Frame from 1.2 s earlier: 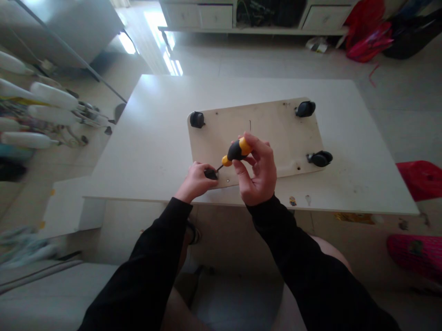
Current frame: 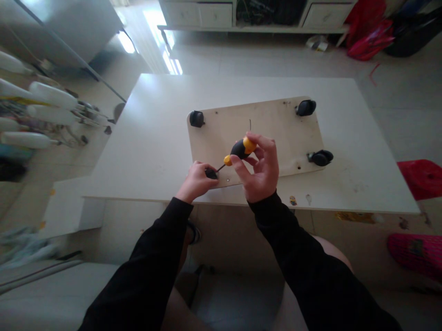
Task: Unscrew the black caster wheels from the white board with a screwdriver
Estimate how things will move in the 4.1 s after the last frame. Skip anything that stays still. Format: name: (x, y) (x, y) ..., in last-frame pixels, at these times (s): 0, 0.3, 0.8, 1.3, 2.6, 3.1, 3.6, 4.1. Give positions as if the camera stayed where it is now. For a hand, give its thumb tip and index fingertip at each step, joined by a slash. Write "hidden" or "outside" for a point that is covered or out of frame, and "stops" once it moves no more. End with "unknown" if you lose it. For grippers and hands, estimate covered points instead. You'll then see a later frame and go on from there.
yellow and black screwdriver: (238, 151) (241, 150) (240, 149) (246, 148) (258, 145) (271, 141) (263, 146) (260, 150)
left hand: (217, 181)/(216, 174) (216, 181)/(216, 174) (216, 181)/(217, 174) (219, 177)/(215, 170) (215, 170)/(218, 171) (199, 155)/(197, 149) (169, 171)/(164, 164) (184, 180)/(181, 169)
right hand: (233, 159)/(244, 137) (242, 156)/(250, 133) (246, 157)/(247, 134) (250, 157)/(257, 135) (260, 153)/(275, 131) (273, 148)/(292, 125) (264, 150)/(279, 129) (260, 154)/(270, 133)

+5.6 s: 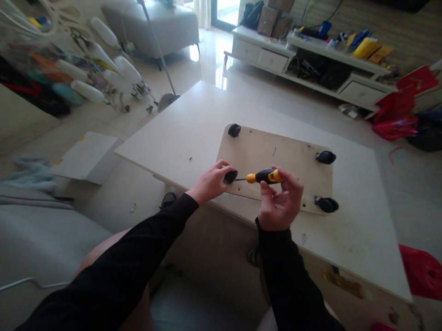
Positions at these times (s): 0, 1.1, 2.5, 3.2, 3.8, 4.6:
yellow and black screwdriver: (262, 177) (250, 182) (244, 183) (245, 180) stops
left hand: (225, 183)/(237, 173) (225, 181)/(234, 171) (225, 180)/(234, 170) (226, 184)/(222, 187) (227, 186)/(229, 187) (230, 184)/(229, 187)
right hand: (262, 184)/(276, 170) (251, 190)/(263, 177) (243, 192)/(258, 178) (248, 187)/(258, 174) stops

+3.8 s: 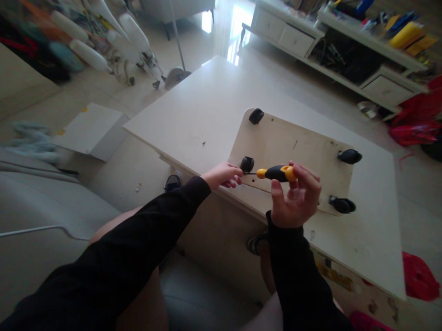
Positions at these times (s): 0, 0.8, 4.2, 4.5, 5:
left hand: (242, 176)/(244, 177) (244, 174)/(244, 177) (272, 178)/(267, 175) (273, 180)/(264, 175) (238, 172)/(252, 156)
right hand: (272, 182)/(294, 169) (270, 181)/(294, 169) outside (273, 193)/(309, 178) (280, 170)/(294, 163)

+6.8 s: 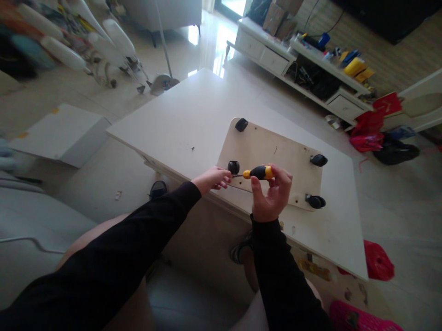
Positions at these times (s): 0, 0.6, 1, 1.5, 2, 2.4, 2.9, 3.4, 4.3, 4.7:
right hand: (255, 179)/(270, 166) (262, 180)/(276, 165) (258, 180)/(270, 169) (257, 177)/(274, 163) (254, 179)/(267, 167) (257, 178)/(272, 167) (260, 179)/(272, 164) (258, 177)/(270, 164) (256, 179)/(270, 165) (261, 178)/(279, 161)

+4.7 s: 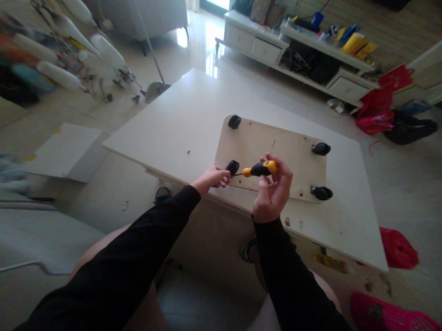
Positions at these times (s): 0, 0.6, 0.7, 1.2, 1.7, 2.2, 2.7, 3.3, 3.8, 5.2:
right hand: (257, 175)/(274, 156) (247, 177)/(263, 161) (248, 177)/(263, 161) (251, 177)/(265, 162) (251, 177)/(264, 163) (255, 178)/(267, 161) (256, 178)/(268, 161) (252, 177)/(265, 163) (254, 177)/(269, 161) (256, 182)/(268, 167)

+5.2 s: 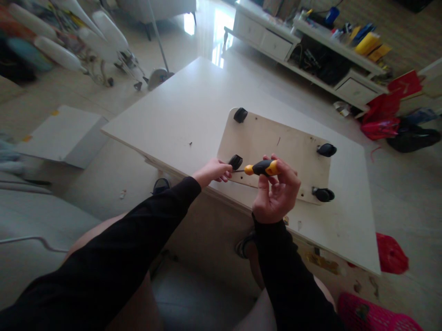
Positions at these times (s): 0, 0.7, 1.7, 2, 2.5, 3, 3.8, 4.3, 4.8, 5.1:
yellow and black screwdriver: (260, 168) (258, 169) (257, 169) (258, 169) (258, 168) (250, 171) (265, 168) stops
right hand: (260, 178)/(276, 163) (259, 178)/(274, 164) (254, 175)/(272, 164) (254, 176)/(274, 163) (260, 177)/(277, 162) (250, 182)/(262, 169) (264, 176)/(286, 164) stops

